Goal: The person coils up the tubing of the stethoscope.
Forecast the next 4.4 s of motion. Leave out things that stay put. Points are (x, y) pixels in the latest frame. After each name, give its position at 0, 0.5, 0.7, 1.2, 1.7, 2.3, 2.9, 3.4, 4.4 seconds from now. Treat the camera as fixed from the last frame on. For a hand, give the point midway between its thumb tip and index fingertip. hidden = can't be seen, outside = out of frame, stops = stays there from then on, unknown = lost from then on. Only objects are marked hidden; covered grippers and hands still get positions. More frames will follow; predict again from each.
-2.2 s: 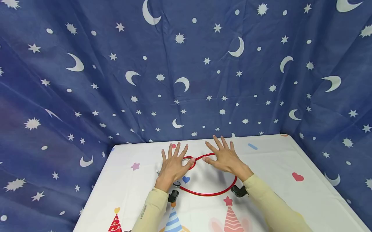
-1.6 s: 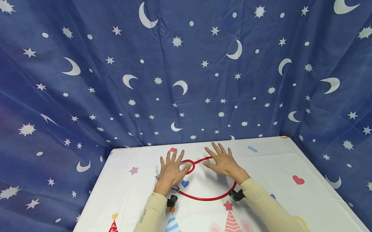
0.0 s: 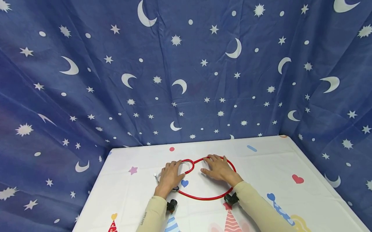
red stethoscope: (194, 163) (195, 165) (196, 166) (196, 165) (196, 163) (199, 162) (201, 161) (202, 160) (205, 158)
right hand: (202, 164) (204, 164) (205, 164) (207, 162) (207, 161) (210, 161) (213, 160) (218, 159) (224, 150)

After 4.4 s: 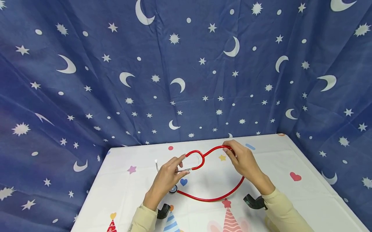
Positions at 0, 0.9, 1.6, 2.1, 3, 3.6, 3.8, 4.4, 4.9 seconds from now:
red stethoscope: (204, 157) (209, 163) (210, 166) (213, 170) (214, 171) (211, 166) (209, 164) (203, 159) (201, 156)
left hand: (187, 164) (192, 168) (197, 172) (199, 176) (202, 178) (200, 172) (198, 170) (194, 166) (191, 163)
right hand: (222, 149) (216, 148) (205, 153) (204, 155) (201, 161) (201, 164) (201, 167) (200, 170) (198, 175)

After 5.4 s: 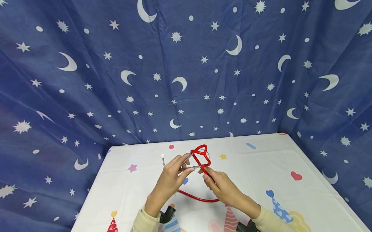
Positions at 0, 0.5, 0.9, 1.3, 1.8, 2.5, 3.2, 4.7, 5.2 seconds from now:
red stethoscope: (202, 155) (200, 153) (197, 151) (197, 151) (196, 149) (203, 155) (209, 159) (222, 180) (217, 169)
left hand: (192, 163) (190, 162) (186, 159) (186, 159) (186, 157) (192, 162) (198, 166) (209, 183) (204, 176)
right hand: (200, 176) (201, 180) (202, 181) (206, 179) (211, 176) (211, 166) (212, 159) (212, 167) (208, 160)

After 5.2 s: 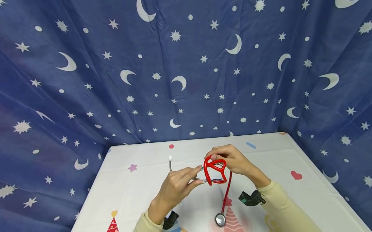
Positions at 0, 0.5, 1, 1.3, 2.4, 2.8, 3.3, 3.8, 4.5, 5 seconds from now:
red stethoscope: (217, 169) (210, 161) (204, 155) (202, 154) (195, 149) (194, 148) (190, 146) (188, 145) (194, 149) (200, 156)
left hand: (203, 176) (198, 169) (193, 166) (192, 165) (187, 160) (186, 158) (182, 157) (181, 156) (186, 159) (191, 163)
right hand: (207, 160) (206, 157) (207, 160) (204, 163) (200, 173) (199, 176) (200, 183) (205, 187) (208, 182) (209, 176)

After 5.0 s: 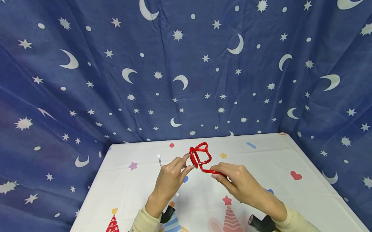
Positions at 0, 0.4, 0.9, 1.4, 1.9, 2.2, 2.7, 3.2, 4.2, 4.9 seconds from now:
red stethoscope: (201, 155) (204, 159) (209, 165) (213, 170) (216, 176) (218, 179) (216, 174) (212, 168) (200, 156) (193, 151)
left hand: (191, 162) (196, 166) (202, 170) (204, 174) (206, 179) (208, 182) (207, 178) (203, 173) (192, 163) (186, 159)
right hand: (209, 174) (211, 169) (212, 163) (212, 162) (212, 164) (214, 166) (213, 163) (209, 159) (206, 157) (203, 162)

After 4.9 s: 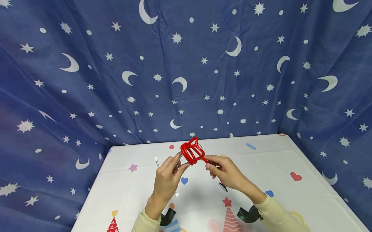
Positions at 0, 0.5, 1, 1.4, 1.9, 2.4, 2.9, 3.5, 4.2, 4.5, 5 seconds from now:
red stethoscope: (192, 151) (190, 150) (189, 150) (189, 150) (190, 151) (193, 154) (194, 155) (202, 160) (204, 164) (205, 164) (208, 168)
left hand: (186, 159) (183, 158) (183, 158) (182, 158) (184, 159) (186, 161) (188, 162) (194, 166) (199, 170) (200, 171) (203, 174)
right hand: (203, 163) (202, 168) (202, 174) (202, 178) (203, 180) (203, 183) (202, 182) (203, 177) (206, 168) (206, 168) (209, 163)

